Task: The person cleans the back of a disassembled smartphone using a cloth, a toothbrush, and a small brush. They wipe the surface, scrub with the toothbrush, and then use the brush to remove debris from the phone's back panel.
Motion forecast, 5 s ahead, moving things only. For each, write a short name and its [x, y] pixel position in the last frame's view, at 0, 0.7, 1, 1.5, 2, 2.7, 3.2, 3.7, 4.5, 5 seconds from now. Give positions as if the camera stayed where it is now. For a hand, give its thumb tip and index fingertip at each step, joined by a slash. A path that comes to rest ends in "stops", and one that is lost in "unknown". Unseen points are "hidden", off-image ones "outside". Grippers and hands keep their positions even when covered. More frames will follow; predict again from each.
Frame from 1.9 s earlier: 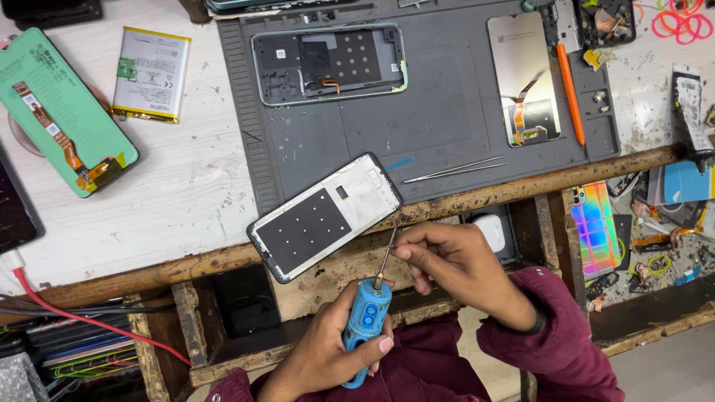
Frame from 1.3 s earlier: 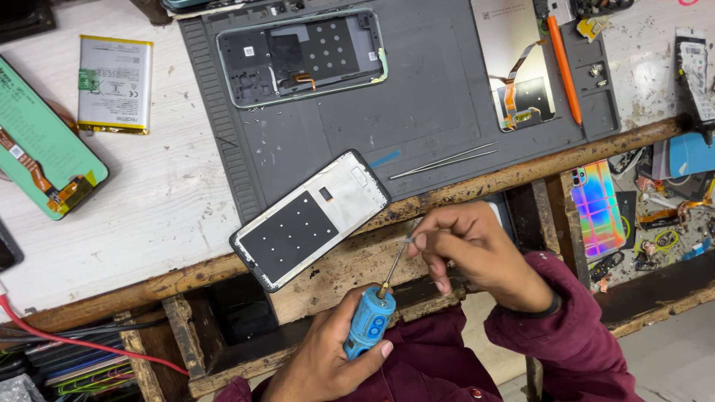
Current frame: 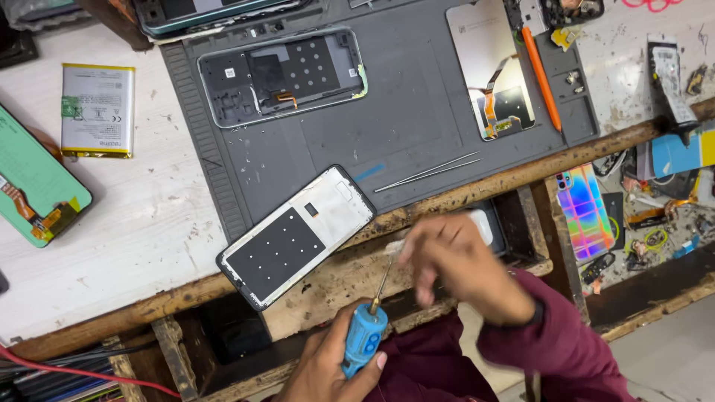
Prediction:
blue rotary glue remover tool: [363, 337] [362, 340] [372, 353] [356, 340] [370, 334] [383, 340] [384, 349] [385, 356] [407, 354] [411, 360]
small metal blade: [394, 247] [396, 237] [381, 264] [456, 206] [539, 142] stops
left hand: [380, 355]/[371, 300] [379, 356]/[369, 299] [389, 366]/[382, 307] [369, 356]/[369, 308] [316, 329]/[325, 300] [334, 277]/[353, 280] [324, 285]/[342, 284] [324, 294]/[343, 292] [363, 306]/[375, 295] [300, 289]/[323, 299]
right hand: [421, 250]/[406, 262] [419, 240]/[404, 257] [403, 252]/[392, 271] [531, 188]/[541, 158] [372, 360]/[343, 296] [384, 364]/[365, 301] [390, 377]/[371, 317] [389, 387]/[372, 326] [406, 378]/[394, 315] [404, 388]/[387, 343]

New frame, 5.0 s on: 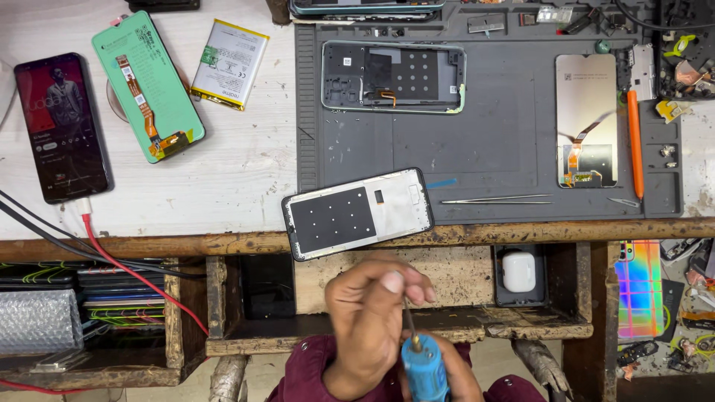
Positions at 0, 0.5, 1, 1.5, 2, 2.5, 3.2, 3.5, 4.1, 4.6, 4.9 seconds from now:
blue rotary glue remover tool: [426, 371] [454, 342] [462, 330] [459, 330] [460, 327] [456, 318] [456, 301] [461, 306] [459, 297] stops
left hand: [374, 254]/[391, 269] [365, 325]/[351, 314] [324, 261]/[290, 182] [323, 260]/[290, 184] [322, 261]/[291, 186] [320, 261]/[288, 193] [320, 264]/[288, 196] [321, 262]/[287, 194] [320, 265]/[286, 200] stops
right hand: [412, 395]/[406, 348] [452, 349]/[449, 303] [467, 316]/[456, 286] [463, 313]/[452, 285] [463, 312]/[456, 283] [461, 301]/[447, 274] [461, 279]/[444, 259] [463, 287]/[452, 258] [466, 277]/[450, 256] stops

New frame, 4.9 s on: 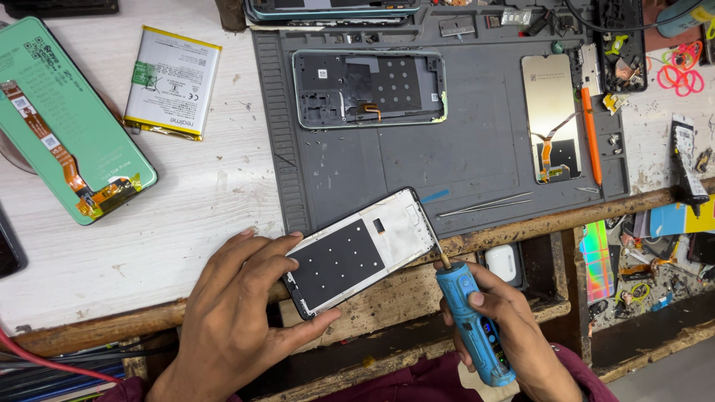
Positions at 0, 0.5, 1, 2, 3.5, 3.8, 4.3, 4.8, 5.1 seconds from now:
blue rotary glue remover tool: [468, 314] [470, 318] [465, 332] [470, 337] [458, 391] [493, 279] [454, 228] [443, 210] [431, 214]
white and black phone frame: [359, 254] [369, 258] [380, 260] [355, 256] [345, 271] [345, 271] [350, 260] stops
left hand: [335, 318]/[286, 261] [346, 316]/[310, 246] [398, 214]/[417, 197] [334, 325]/[308, 249] [306, 387]/[295, 374] outside/[364, 395] [340, 321]/[305, 260] [330, 322]/[295, 254] [329, 318]/[294, 252]
right hand: [473, 293]/[444, 271] [475, 307]/[451, 266] [470, 332]/[452, 286] [476, 334]/[458, 295] [466, 399]/[436, 361] [490, 309]/[481, 251] [462, 253]/[436, 201] [461, 230]/[415, 185] [442, 245]/[402, 188]

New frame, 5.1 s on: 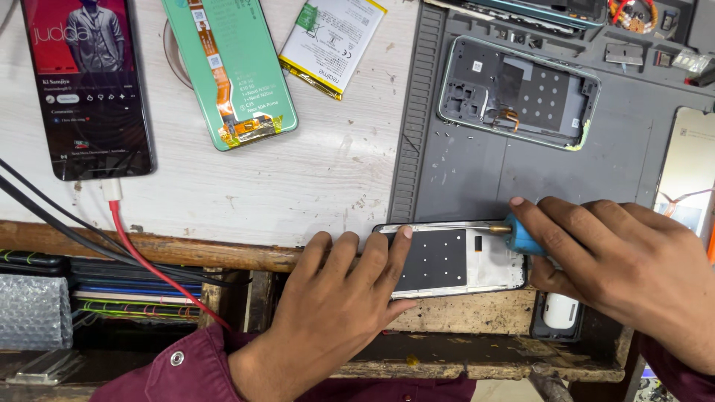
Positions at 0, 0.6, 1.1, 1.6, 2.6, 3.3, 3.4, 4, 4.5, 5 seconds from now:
blue rotary glue remover tool: [527, 236] [506, 235] [530, 191] [506, 342] [586, 368] outside stops
white and black phone frame: [450, 259] [449, 259] [453, 263] [471, 254] [521, 299] stops
worn wooden drawer: [438, 322] [438, 322] [438, 322] [438, 322] [438, 322] [473, 326] [473, 330] [477, 336] stops
left hand: [408, 307]/[400, 231] [409, 310]/[403, 235] [410, 314]/[406, 236] [424, 302]/[408, 215] [366, 232]/[364, 219] [389, 224]/[385, 208] [389, 227]/[386, 216] [388, 241]/[389, 237] [398, 262]/[405, 266] outside
right hand: [536, 273]/[518, 201] [519, 269]/[502, 203] [531, 208]/[523, 148] [508, 362]/[493, 318] [569, 349]/[588, 321] outside outside [596, 299]/[602, 281] [601, 316]/[610, 311] outside

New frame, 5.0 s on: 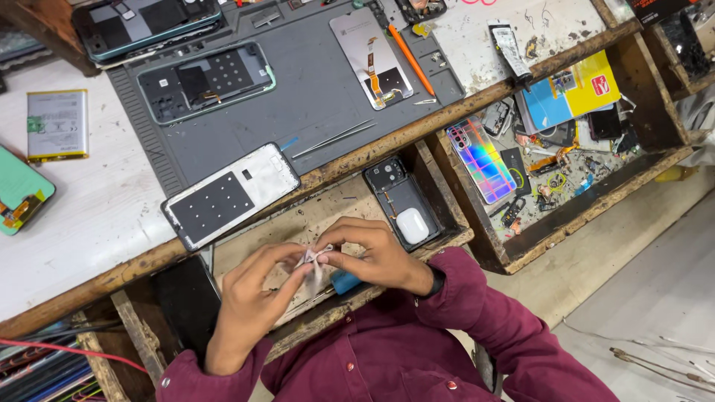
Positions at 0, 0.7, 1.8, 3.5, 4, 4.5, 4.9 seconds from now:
small pale pink cloth: [314, 264] [292, 259] [295, 273] hidden hidden hidden [137, 183]
left hand: [310, 269]/[302, 242] [274, 241]/[272, 232] [291, 271]/[274, 218] unknown
right hand: [323, 260]/[318, 248] [319, 257]/[306, 233] [321, 269]/[308, 256] unknown

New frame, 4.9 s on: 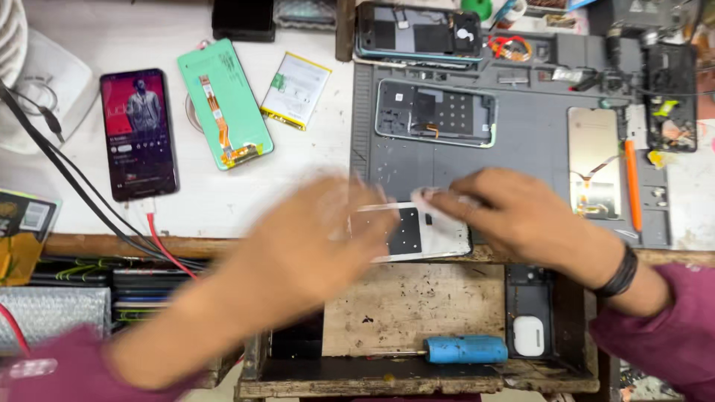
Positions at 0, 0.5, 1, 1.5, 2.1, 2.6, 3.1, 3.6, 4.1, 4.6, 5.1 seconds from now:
white and black phone frame: [411, 231] [411, 243] [417, 249] [426, 250] [432, 249] [435, 253] [429, 254] [430, 254] [430, 255] [431, 254] [433, 249]
small pale pink cloth: [425, 201] [398, 224] [384, 236] [424, 225] [448, 222] [450, 224] [428, 226] [446, 227] [496, 234] [499, 241] [504, 227]
left hand: [378, 251]/[381, 217] [412, 284]/[420, 258] [426, 288]/[427, 267] [426, 288]/[425, 266] [430, 289]/[430, 268] [434, 292]/[433, 274] [433, 290]/[430, 273] [432, 290]/[433, 273] [431, 292]/[433, 280] [433, 295]/[436, 281] [434, 288]/[439, 277]
right hand: [468, 210]/[427, 188] [423, 234]/[389, 216] [417, 245]/[383, 229] [438, 237]/[407, 220] [456, 236]/[425, 217] [458, 237]/[426, 220] [446, 233]/[415, 218] [462, 233]/[431, 218] [521, 254]/[487, 231] [517, 260]/[498, 235] [518, 249]/[499, 224]

